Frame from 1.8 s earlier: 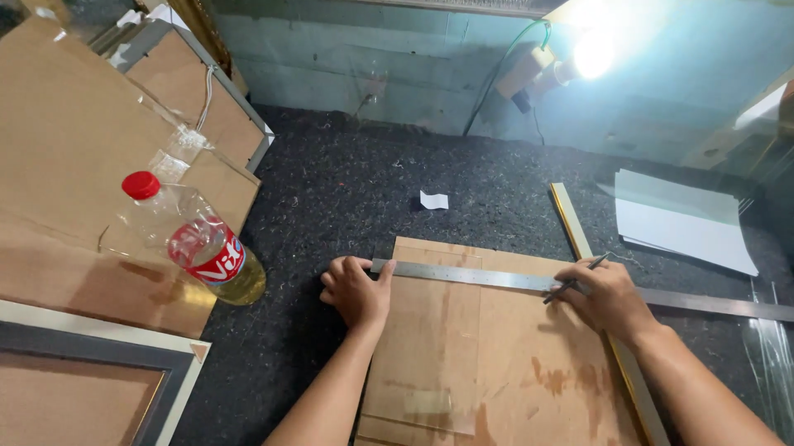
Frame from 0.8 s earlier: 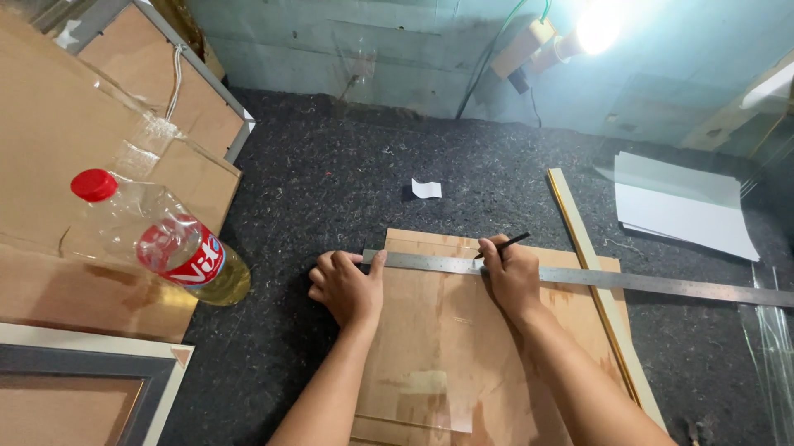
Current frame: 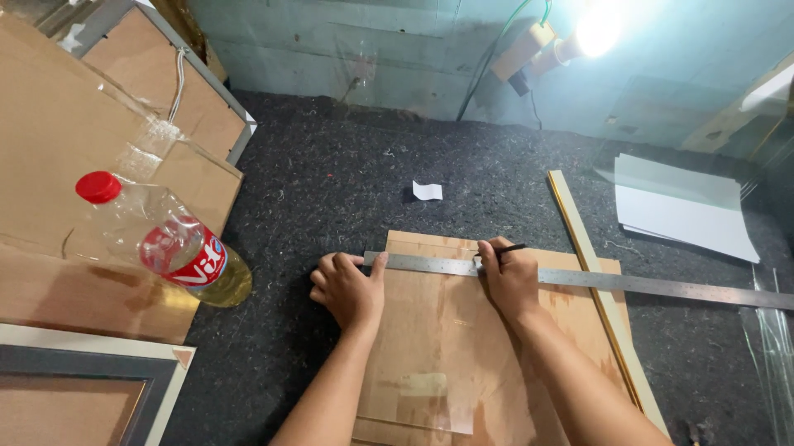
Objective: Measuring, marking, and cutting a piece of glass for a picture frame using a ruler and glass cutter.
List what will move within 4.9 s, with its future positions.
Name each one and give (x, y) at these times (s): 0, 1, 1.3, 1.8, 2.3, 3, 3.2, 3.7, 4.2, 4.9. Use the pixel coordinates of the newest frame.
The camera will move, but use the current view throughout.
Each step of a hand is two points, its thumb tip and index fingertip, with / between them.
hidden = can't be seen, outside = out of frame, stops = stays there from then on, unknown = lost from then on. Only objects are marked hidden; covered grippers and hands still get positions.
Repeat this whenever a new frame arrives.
long steel ruler: (658, 286) (665, 310) (667, 401) outside outside stops
black pen: (500, 250) (549, 288) (537, 374) outside outside (471, 434) (468, 435) outside outside outside
clear glass pane: (413, 328) (413, 328) (413, 328) (413, 328) (413, 328) (404, 331) (400, 335) (386, 351) (385, 363) (379, 354)
cream and gold frame moulding strip: (599, 287) (599, 287) (599, 287) (599, 287) (599, 287) (599, 287) (599, 287) (599, 287) (602, 284) (522, 304)
left hand: (383, 260)/(356, 266) (494, 298)/(476, 271) (508, 391)/(458, 376) outside outside (352, 390)/(321, 356) (343, 396)/(312, 360) (332, 407)/(304, 375) (338, 415)/(315, 371) (402, 415)/(392, 353)
right hand: (482, 243)/(482, 257) (533, 287)/(530, 286) (504, 379)/(518, 366) outside outside (462, 421)/(452, 401) (459, 421)/(447, 400) (446, 444)/(436, 423) outside outside

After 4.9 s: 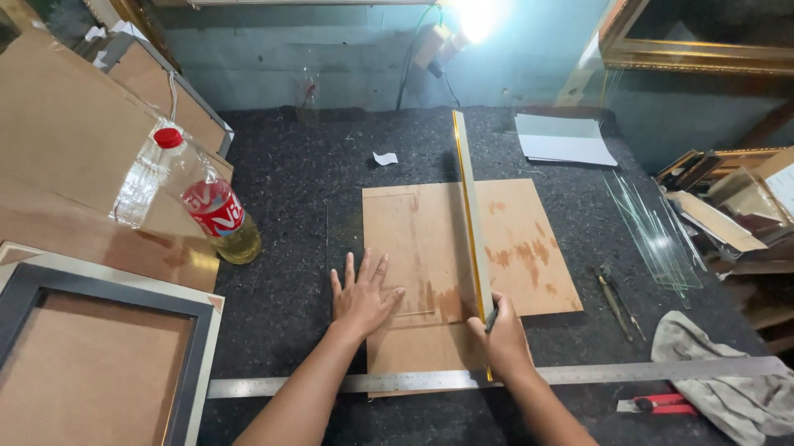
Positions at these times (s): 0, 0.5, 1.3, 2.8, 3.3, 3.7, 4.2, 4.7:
black pen: (491, 318) (458, 316) (483, 294) (486, 277) (522, 260) (486, 290) stops
clear glass pane: (377, 254) (379, 254) (382, 246) (391, 235) (349, 252) (367, 252) (363, 248) (373, 255)
cream and gold frame moulding strip: (475, 233) (440, 232) (470, 228) (472, 231) (472, 231) (474, 230) (472, 224) (467, 227)
left hand: (403, 289)/(386, 256) (409, 287)/(395, 254) (351, 266)/(351, 265) (340, 279)/(344, 269) (328, 281)/(332, 270) (327, 280)/(333, 272) (321, 276)/(327, 268) (335, 279)/(341, 274)
right hand: (473, 320)/(487, 293) (444, 323)/(458, 285) (469, 300)/(475, 270) (475, 267)/(456, 264) (492, 244)/(490, 261) (482, 290)/(469, 275) (478, 284)/(472, 269) (466, 297)/(483, 261)

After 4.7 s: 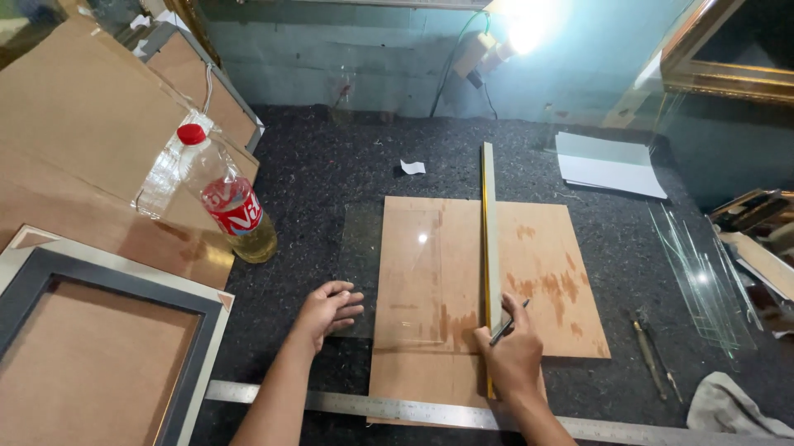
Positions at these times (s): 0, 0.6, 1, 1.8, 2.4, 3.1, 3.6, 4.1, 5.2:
black pen: (510, 322) (449, 333) (446, 338) (457, 342) (466, 362) (460, 374) stops
cream and gold frame moulding strip: (493, 258) (429, 259) (426, 264) (433, 263) (435, 274) (436, 277) stops
left hand: (347, 293)/(354, 288) (358, 285)/(335, 292) (410, 273)/(395, 253) (435, 286)/(431, 241) (436, 294)/(434, 251) stops
right hand: (483, 331)/(506, 294) (425, 346)/(445, 305) (414, 345)/(439, 306) (421, 355)/(436, 326) (436, 365)/(448, 338) (421, 386)/(441, 361) (415, 393)/(434, 368) stops

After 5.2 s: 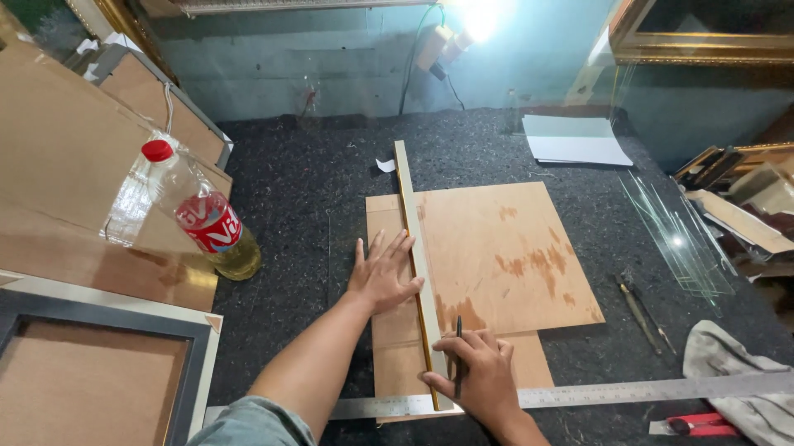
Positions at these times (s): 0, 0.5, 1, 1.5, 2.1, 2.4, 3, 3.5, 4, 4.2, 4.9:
black pen: (458, 356) (457, 356) (457, 355) (456, 356) (456, 356) (457, 356) (457, 356) (471, 355) (499, 356) stops
thin dark oil brush: (650, 315) (650, 315) (650, 315) (650, 315) (650, 315) (650, 315) (650, 315) (650, 315) (632, 297) (646, 297) (469, 301)
right hand: (421, 376)/(436, 350) (421, 377)/(436, 350) (419, 379)/(435, 350) (418, 377)/(436, 351) (422, 375)/(436, 350) (422, 375)/(436, 350) (422, 376)/(436, 351) (459, 350)/(445, 347) (627, 316)/(633, 309) (639, 309)/(650, 311) (472, 309)/(472, 300)

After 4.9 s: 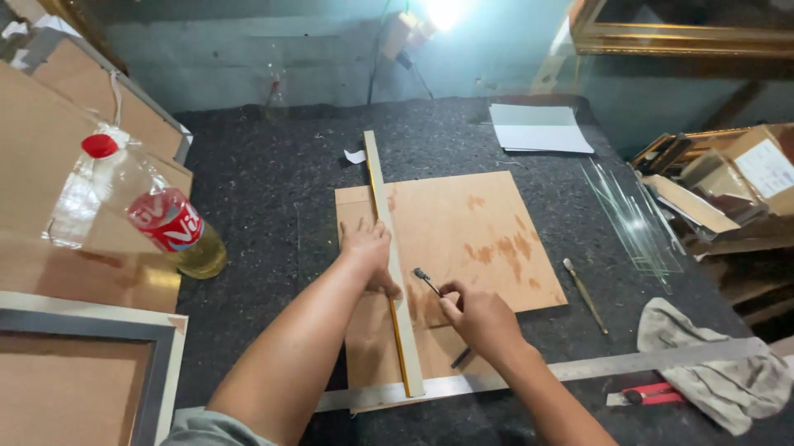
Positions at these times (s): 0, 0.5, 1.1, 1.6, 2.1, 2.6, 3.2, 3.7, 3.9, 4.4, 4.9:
thin dark oil brush: (442, 295) (409, 240) (423, 316) (485, 298) (507, 264) stops
brass-handled glass cutter: (586, 296) (586, 296) (586, 296) (586, 296) (589, 285) (427, 292) (409, 282) (382, 189) (387, 202) (417, 331) (404, 286)
left hand: (403, 298)/(388, 232) (394, 294)/(388, 231) (399, 294)/(388, 232) (406, 301)/(391, 235) (408, 300)/(390, 233) (400, 298)/(389, 231) (399, 296)/(388, 233) (385, 288)/(386, 231) (395, 292)/(385, 232) stops
right hand: (445, 303)/(444, 294) (403, 242)/(407, 237) (420, 332)/(423, 318) (484, 311)/(491, 290) (574, 276)/(584, 280) (440, 294)/(437, 288) (423, 283)/(418, 283) (393, 194)/(399, 197) (400, 204)/(404, 206) (434, 337)/(437, 334) (421, 295)/(417, 290)

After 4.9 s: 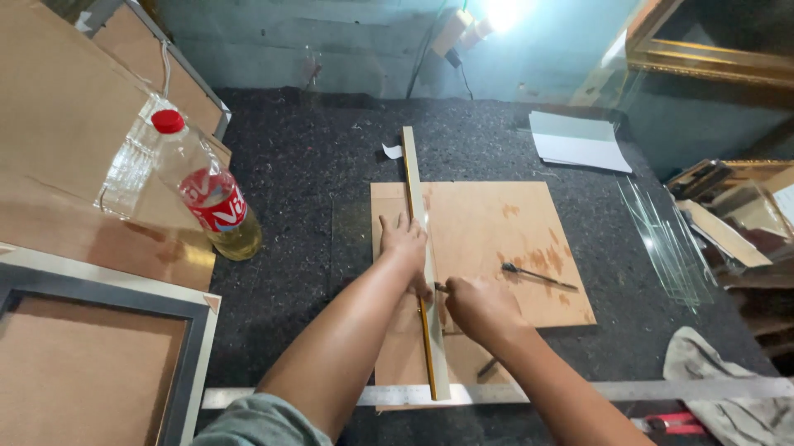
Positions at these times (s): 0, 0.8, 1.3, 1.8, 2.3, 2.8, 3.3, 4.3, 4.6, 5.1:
cream and gold frame moulding strip: (423, 253) (423, 253) (420, 253) (420, 254) (421, 254) (421, 254) (421, 249) (424, 261) (454, 265) (461, 377)
brass-handled glass cutter: (448, 289) (428, 197) (423, 194) (424, 196) (425, 198) (425, 197) (429, 229) (452, 323) (555, 334) (606, 360)
left hand: (426, 290)/(426, 233) (417, 270)/(425, 231) (423, 298)/(418, 235) (414, 288)/(419, 233) (426, 297)/(419, 234) (428, 298)/(420, 233) (411, 272)/(425, 232) (413, 286)/(406, 265) (439, 306)/(437, 273) (489, 394)/(484, 375)
right hand: (456, 297)/(451, 292) (428, 193)/(437, 194) (436, 188)/(436, 196) (423, 194)/(432, 193) (421, 196)/(429, 195) (429, 192)/(429, 197) (423, 230)/(436, 227) (423, 357)/(451, 346) (543, 376)/(552, 354) (596, 373)/(617, 367)

